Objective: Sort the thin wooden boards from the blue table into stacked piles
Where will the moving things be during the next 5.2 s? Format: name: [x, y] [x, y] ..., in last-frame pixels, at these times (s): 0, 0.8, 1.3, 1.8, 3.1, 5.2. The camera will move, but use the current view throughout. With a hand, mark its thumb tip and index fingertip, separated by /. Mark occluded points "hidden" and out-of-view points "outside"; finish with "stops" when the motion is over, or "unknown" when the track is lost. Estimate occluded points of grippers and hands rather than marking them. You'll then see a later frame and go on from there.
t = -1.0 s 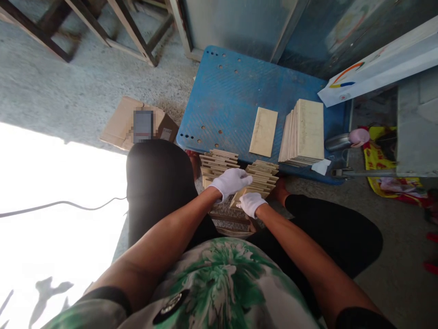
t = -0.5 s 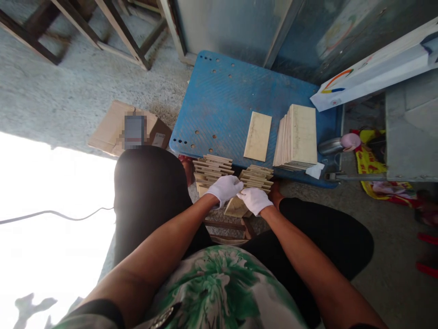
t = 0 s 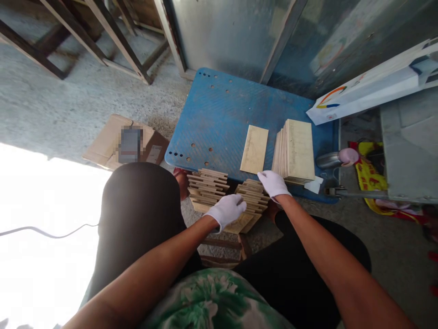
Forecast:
thin pale wooden board: [254, 150] [255, 147] [254, 145] [255, 146] [276, 232] [221, 241]
left hand: [245, 203]/[245, 201] [249, 170]/[245, 168] [249, 167]/[247, 168] [250, 162]/[250, 161] [261, 261]/[256, 251] [232, 211]/[234, 214]
right hand: [259, 174]/[259, 178] [257, 167]/[262, 167] unknown

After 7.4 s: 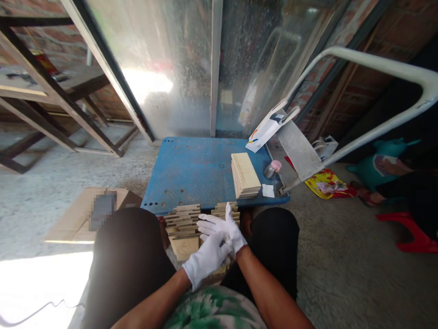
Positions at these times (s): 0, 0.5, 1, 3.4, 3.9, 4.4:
left hand: [232, 243]/[228, 248] [239, 253]/[234, 257] [210, 202]/[208, 207] unknown
right hand: [228, 204]/[202, 215] [218, 211]/[203, 224] [216, 213]/[211, 222] [207, 231]/[209, 233] [195, 243]/[195, 246] [199, 239]/[201, 242]

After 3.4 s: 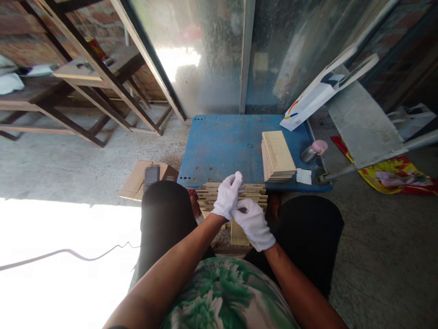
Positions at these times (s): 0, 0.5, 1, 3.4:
right hand: [233, 209]/[234, 211] [221, 220]/[220, 221] [224, 215]/[227, 218] [232, 216]/[235, 228]

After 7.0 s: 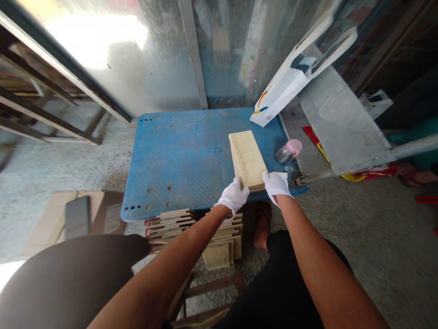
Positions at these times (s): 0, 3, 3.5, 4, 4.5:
thin pale wooden board: [249, 158] [251, 226] [241, 223] [237, 219] [237, 219]
left hand: [248, 189]/[243, 182] [243, 259]/[240, 248] [202, 273]/[199, 263] [208, 274]/[206, 263] [209, 270]/[209, 261]
right hand: [265, 172]/[265, 181] [259, 185]/[289, 170] [262, 197]/[291, 183] [252, 198]/[280, 186] [248, 200]/[274, 189]

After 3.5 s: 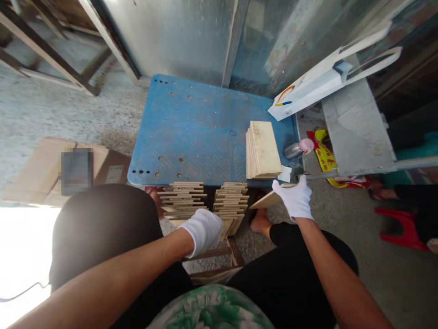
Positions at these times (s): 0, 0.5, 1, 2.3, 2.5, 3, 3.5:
thin pale wooden board: [269, 197] [256, 197] [253, 198] [252, 202] [251, 202] [253, 199] [255, 194]
left hand: [219, 237]/[214, 229] [226, 238]/[222, 229] [224, 235]/[222, 229] [226, 235]/[223, 228] [228, 237]/[223, 228] [229, 237]/[224, 229] [227, 236]/[225, 233]
right hand: [275, 182]/[301, 176] [261, 184]/[288, 177] [254, 185]/[280, 180] [250, 190]/[278, 184] [249, 190]/[277, 184] [253, 189]/[275, 181] unknown

